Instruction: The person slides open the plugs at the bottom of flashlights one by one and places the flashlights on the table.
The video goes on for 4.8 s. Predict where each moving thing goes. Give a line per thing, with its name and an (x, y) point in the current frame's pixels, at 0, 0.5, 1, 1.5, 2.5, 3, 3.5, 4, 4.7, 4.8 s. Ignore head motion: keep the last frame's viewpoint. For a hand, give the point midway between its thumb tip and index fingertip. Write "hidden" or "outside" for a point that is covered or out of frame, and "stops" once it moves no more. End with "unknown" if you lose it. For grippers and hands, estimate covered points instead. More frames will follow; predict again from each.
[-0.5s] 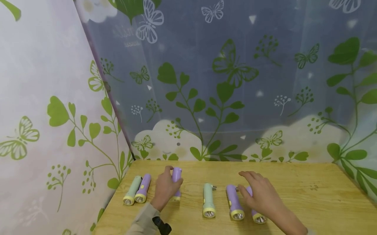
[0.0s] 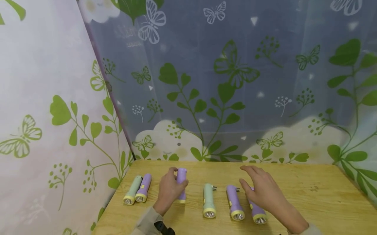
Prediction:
purple flashlight with yellow rim: (181, 185) (185, 187) (188, 188) (192, 189) (196, 189) (198, 190) stops
left hand: (183, 172) (187, 174) (190, 174) (193, 174) (197, 174) (200, 174) stops
right hand: (237, 171) (230, 168) (225, 166) (221, 165) (207, 167) (201, 168) (199, 170) stops

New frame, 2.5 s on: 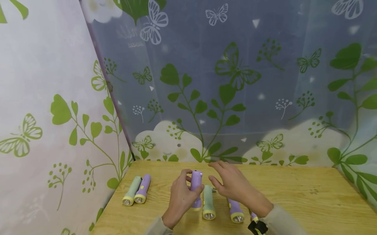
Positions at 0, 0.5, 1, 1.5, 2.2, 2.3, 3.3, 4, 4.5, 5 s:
right hand: (208, 168) (201, 170) (199, 171) (198, 172) (198, 173) (198, 173) (199, 174) (199, 173) (200, 172) (203, 169)

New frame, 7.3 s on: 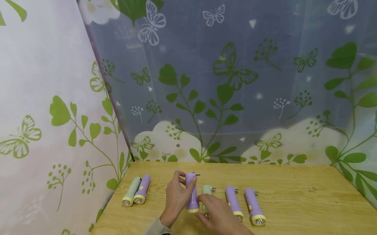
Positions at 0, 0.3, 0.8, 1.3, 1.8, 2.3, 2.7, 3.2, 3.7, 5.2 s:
purple flashlight with yellow rim: (192, 193) (190, 193) (188, 194) (187, 193) (187, 194) (188, 195) (187, 196) (186, 197) stops
left hand: (191, 174) (190, 175) (188, 176) (188, 178) (188, 179) (188, 180) (188, 181) (188, 182) stops

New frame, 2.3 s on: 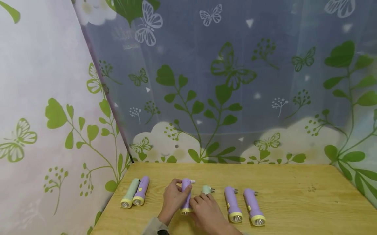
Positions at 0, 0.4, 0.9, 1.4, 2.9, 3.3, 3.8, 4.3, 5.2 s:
left hand: (187, 181) (186, 182) (187, 183) (186, 185) (186, 185) (188, 185) (187, 185) (185, 182) (175, 174)
right hand: (192, 205) (191, 204) (190, 204) (190, 206) (191, 206) (191, 206) (191, 204) (193, 191) (202, 183)

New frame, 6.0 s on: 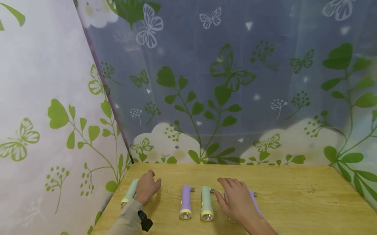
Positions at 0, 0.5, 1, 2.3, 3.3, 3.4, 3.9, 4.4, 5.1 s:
purple flashlight with yellow rim: (142, 190) (142, 190) (144, 191) (147, 191) (162, 177) (164, 176) (174, 178) (183, 183) (188, 186)
left hand: (160, 174) (151, 178) (149, 179) (152, 181) (166, 166) (168, 166) (177, 166) (185, 170) (190, 173)
right hand: (215, 182) (226, 182) (232, 183) (236, 182) (233, 177) (233, 177) (228, 171) (221, 168) (207, 169)

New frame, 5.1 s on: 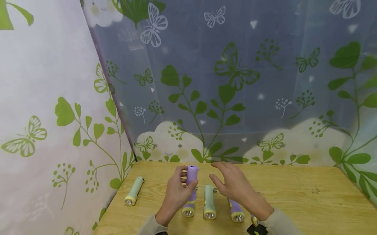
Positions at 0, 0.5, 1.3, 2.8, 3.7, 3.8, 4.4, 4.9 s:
right hand: (210, 168) (202, 169) (196, 172) (196, 174) (195, 176) (195, 175) (197, 176) (198, 170)

